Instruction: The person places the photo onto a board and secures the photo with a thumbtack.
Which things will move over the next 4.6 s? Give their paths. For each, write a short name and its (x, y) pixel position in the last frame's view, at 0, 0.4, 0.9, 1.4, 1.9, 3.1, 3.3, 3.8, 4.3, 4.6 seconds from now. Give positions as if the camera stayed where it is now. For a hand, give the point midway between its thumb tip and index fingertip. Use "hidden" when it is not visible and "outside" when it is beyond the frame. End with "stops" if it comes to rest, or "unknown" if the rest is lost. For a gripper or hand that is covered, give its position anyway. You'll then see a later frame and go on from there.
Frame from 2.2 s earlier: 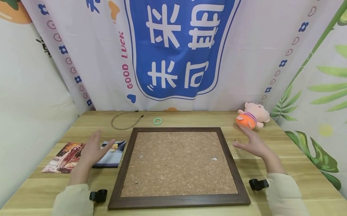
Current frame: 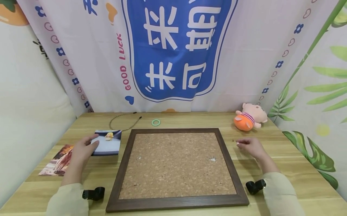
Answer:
blue photo with yellow figure: (107, 143) (126, 133) (156, 130) (183, 133) (201, 138) (207, 144) stops
small thumbtack: (237, 143) (232, 133) (224, 122) (213, 118) (208, 122) (208, 130) (206, 130) (206, 132) stops
left hand: (95, 136) (112, 129) (143, 127) (171, 130) (188, 135) (196, 142) stops
right hand: (232, 142) (227, 132) (219, 121) (208, 117) (203, 121) (203, 129) (202, 130) stops

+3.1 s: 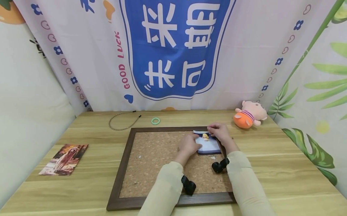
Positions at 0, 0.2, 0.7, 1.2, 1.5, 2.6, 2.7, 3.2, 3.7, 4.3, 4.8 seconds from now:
right hand: (203, 127) (201, 128) (201, 130) (202, 130) (202, 130) (201, 133) (201, 133) (202, 132) (201, 132) (205, 120) (218, 115)

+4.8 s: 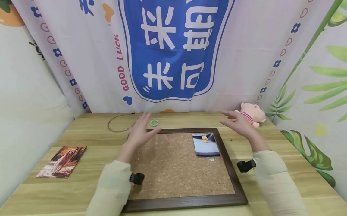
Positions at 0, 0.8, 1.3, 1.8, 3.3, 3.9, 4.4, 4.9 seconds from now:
dog photo: (62, 162) (62, 162) (63, 161) (71, 162) (96, 147) (107, 142) (125, 138) (133, 140)
left hand: (151, 120) (69, 139) (56, 155) (66, 160) (84, 145) (94, 139) (112, 135) (121, 136)
right hand: (216, 117) (232, 133) (231, 138) (228, 141) (225, 140) (226, 140) (228, 141) (224, 137)

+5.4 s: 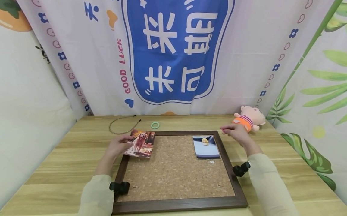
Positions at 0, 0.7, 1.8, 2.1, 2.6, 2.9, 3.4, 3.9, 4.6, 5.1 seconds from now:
dog photo: (140, 143) (144, 148) (144, 149) (145, 149) (146, 149) stops
small thumbtack: (221, 129) (190, 128) (181, 132) (172, 136) (156, 147) (156, 146) (153, 139) (149, 134) (147, 137) (147, 137)
left hand: (129, 140) (132, 146) (134, 147) (135, 148) (136, 148) (140, 148) (144, 148) (143, 148) unknown
right hand: (217, 129) (187, 129) (177, 132) (167, 137) (151, 147) (151, 147) (148, 139) (144, 134) (142, 137) (142, 139)

